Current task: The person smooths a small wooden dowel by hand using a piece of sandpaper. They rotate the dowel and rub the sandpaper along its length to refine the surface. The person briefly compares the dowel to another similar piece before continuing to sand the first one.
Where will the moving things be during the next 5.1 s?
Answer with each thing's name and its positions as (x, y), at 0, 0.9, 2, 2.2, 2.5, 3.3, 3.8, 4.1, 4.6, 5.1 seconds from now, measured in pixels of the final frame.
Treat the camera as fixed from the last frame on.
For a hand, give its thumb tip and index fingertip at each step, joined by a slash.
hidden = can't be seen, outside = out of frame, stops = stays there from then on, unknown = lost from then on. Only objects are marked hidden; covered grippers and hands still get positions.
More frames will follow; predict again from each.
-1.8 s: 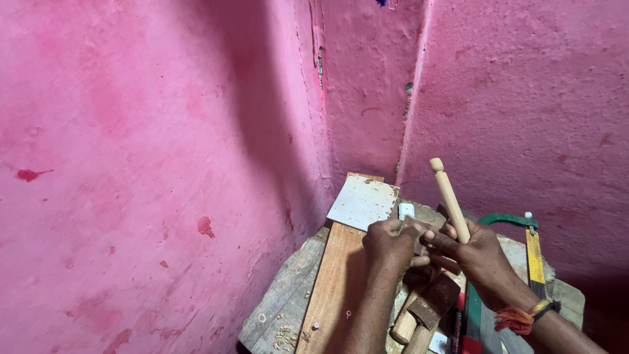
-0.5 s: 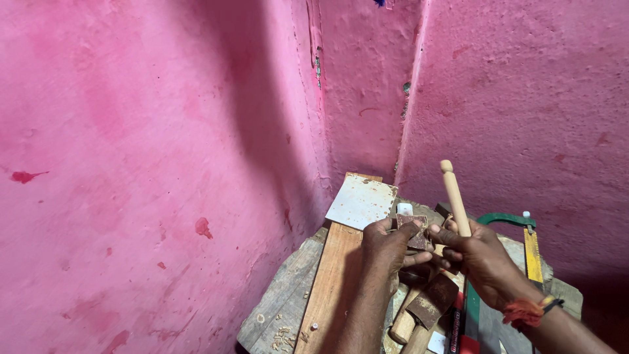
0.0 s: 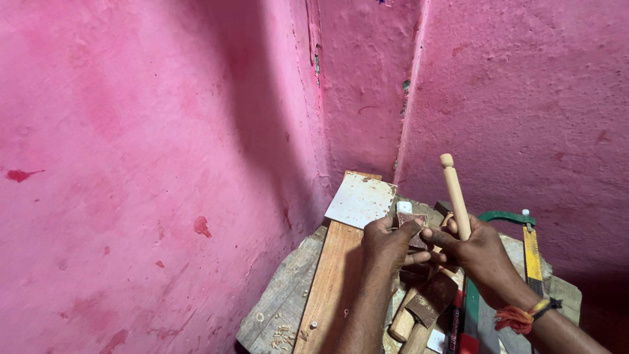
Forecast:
small wooden dowel with a rounded knob: (458, 205) (456, 209) (418, 221) (412, 227) (413, 227) (408, 233) (403, 232) (409, 230) (421, 237) (427, 242)
small piece of brown sandpaper: (413, 230) (377, 227) (394, 210) (391, 214) (390, 215) (379, 218) (374, 218) (378, 220) (388, 225) (388, 213)
left hand: (417, 220)/(416, 220) (376, 214)/(370, 215) (395, 196)/(397, 195) (390, 196)/(394, 200) (386, 198)/(390, 199) (376, 201)/(377, 205) (369, 202)/(369, 206) (378, 200)/(379, 204) (394, 209)/(398, 213) (401, 203)/(405, 207)
right hand: (429, 231)/(448, 233) (452, 217)/(453, 242) (429, 225)/(416, 242) (420, 242)/(417, 227) (420, 228)/(407, 250) (417, 249)/(418, 242) (415, 246)/(410, 245) (428, 241)/(419, 236) (433, 233)/(425, 248) (435, 236)/(422, 240)

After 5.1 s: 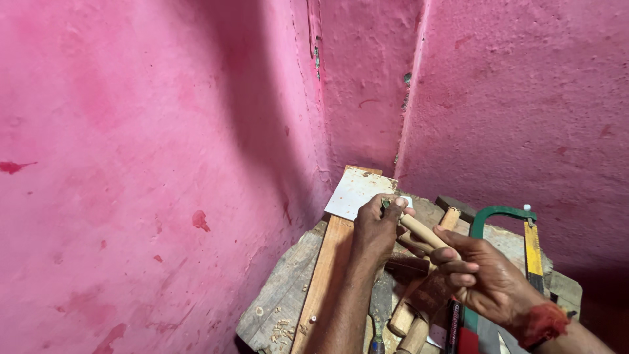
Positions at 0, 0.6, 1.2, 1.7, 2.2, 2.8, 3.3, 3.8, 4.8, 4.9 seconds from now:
small wooden dowel with a rounded knob: (428, 237) (424, 246) (424, 244) (422, 246) (433, 249) (421, 250) (417, 241) (411, 242) stops
left hand: (403, 197)/(406, 202) (389, 197)/(404, 211) (386, 197)/(405, 210) (400, 204)/(406, 208) (402, 197)/(401, 198) (380, 198)/(398, 210) (379, 198)/(398, 215) (374, 200)/(401, 220) (380, 201)/(392, 217) (380, 200)/(395, 216)
right hand: (436, 231)/(423, 235) (426, 242)/(416, 240) (432, 235)/(416, 231) (425, 245)/(421, 222) (436, 235)/(422, 237) (427, 239)/(411, 241) (418, 244)/(412, 240) (417, 252)/(412, 236) (408, 258)/(402, 239) (409, 250)/(407, 233)

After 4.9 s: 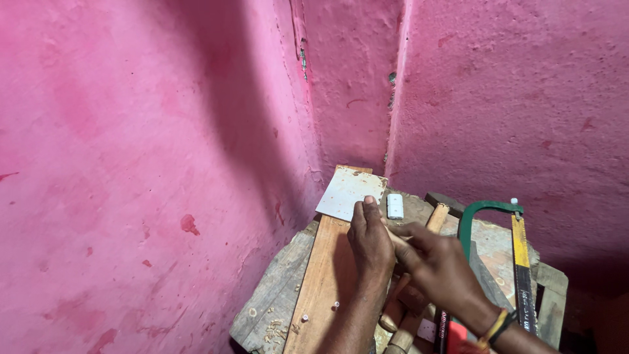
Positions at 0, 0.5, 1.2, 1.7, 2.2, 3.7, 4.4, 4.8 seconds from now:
small wooden dowel with a rounded knob: (400, 243) (408, 241) (398, 234) (414, 251) (412, 249) (432, 225) (421, 216) (415, 213)
left hand: (365, 200)/(382, 215) (367, 195)/(385, 213) (368, 197)/(386, 213) (366, 198)/(386, 216) (367, 201)/(387, 215) (399, 191)/(418, 191) (362, 182)/(383, 190) (383, 215)/(381, 205)
right hand: (396, 248)/(394, 231) (401, 243)/(398, 228) (402, 252)/(396, 224) (415, 237)/(410, 237) (411, 244)/(407, 245) (429, 229)/(423, 218) (434, 217)/(420, 232) (423, 214)/(417, 214)

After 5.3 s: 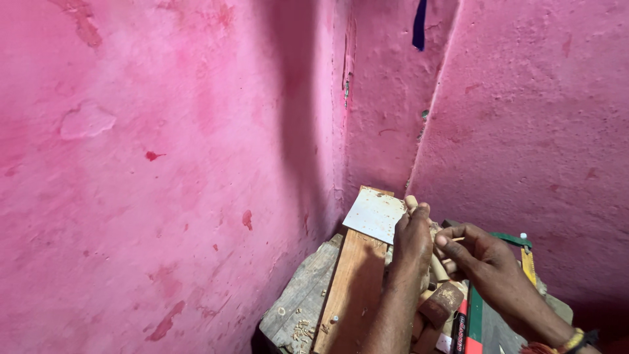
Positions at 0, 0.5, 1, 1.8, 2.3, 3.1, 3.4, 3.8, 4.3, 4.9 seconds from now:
small wooden dowel with a rounded knob: (430, 246) (441, 252) (433, 250) (445, 245) (447, 245) (449, 243) (449, 244) (448, 246) (450, 249) (447, 243)
small piece of brown sandpaper: (448, 238) (461, 237) (481, 236) (483, 235) (476, 229) (471, 220) (475, 233) (471, 229) (473, 233) (461, 239)
left hand: (419, 207)/(418, 212) (438, 208)/(450, 227) (416, 210)/(438, 230) (437, 214)/(459, 231) (439, 224)/(449, 207) (440, 219)/(452, 211) (444, 222)/(451, 212) (443, 221)/(451, 206) (445, 226)/(452, 220) (439, 223)/(451, 217)
right hand: (441, 239)/(439, 244) (465, 236)/(469, 233) (486, 232)/(478, 239) (481, 227)/(472, 236) (473, 223)/(467, 233) (462, 214)/(470, 212) (461, 234)/(470, 235) (466, 229)/(472, 230) (464, 233)/(461, 246) (454, 242)/(452, 239)

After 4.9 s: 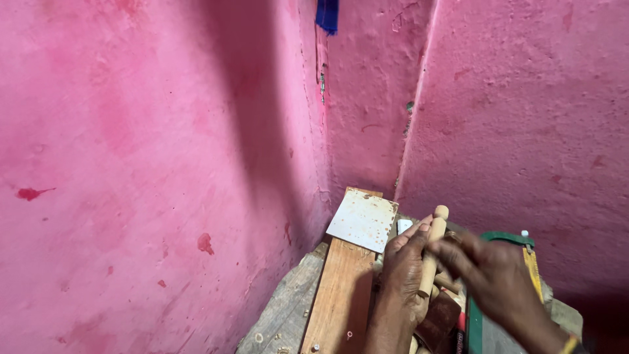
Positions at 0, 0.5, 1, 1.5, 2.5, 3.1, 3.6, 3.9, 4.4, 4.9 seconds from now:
small wooden dowel with a rounded knob: (432, 252) (435, 259) (431, 258) (429, 258) (434, 267) (427, 254) (433, 259) (427, 256) (431, 260) (433, 265)
small piece of brown sandpaper: (448, 246) (456, 233) (448, 248) (441, 262) (457, 243) (439, 260) (454, 236) (441, 254) (454, 237) (454, 243)
left hand: (423, 229)/(437, 221) (429, 232)/(436, 216) (424, 234)/(432, 223) (425, 233)/(433, 227) (430, 235)/(443, 234) (422, 226)/(430, 229) (426, 229)/(440, 237) (419, 227)/(427, 216) (425, 231)/(433, 224) (428, 235)/(437, 228)
right hand: (441, 251)/(438, 245) (445, 235)/(444, 242) (439, 257)/(436, 251) (431, 268)/(437, 265) (445, 247)/(445, 252) (430, 270)/(428, 266) (444, 239)/(442, 243) (434, 261)/(435, 262) (444, 239)/(440, 240) (441, 246)/(442, 258)

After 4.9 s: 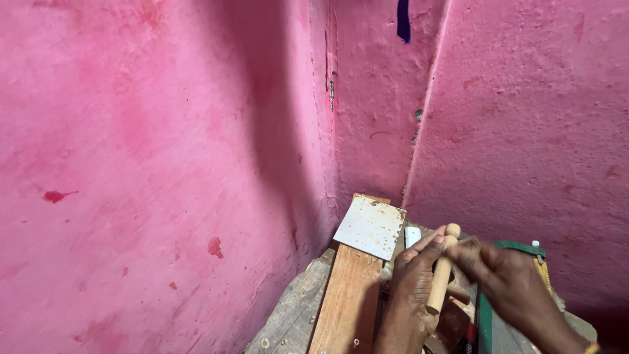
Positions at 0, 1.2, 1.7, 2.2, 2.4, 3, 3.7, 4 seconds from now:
small piece of brown sandpaper: (465, 248) (468, 246) (449, 268) (447, 272) (465, 246) (448, 270) (465, 249) (465, 243)
left hand: (438, 239)/(447, 232) (439, 240)/(449, 230) (428, 243)/(435, 237) (428, 230)/(440, 231) (438, 236)/(453, 240) (430, 233)/(440, 229) (438, 237)/(450, 247) (432, 239)/(446, 243)
right hand: (452, 250)/(452, 263) (455, 249)/(452, 258) (442, 272)/(435, 268) (436, 281)/(435, 284) (451, 250)/(452, 262) (438, 278)/(433, 278) (449, 254)/(448, 264) (453, 247)/(451, 254)

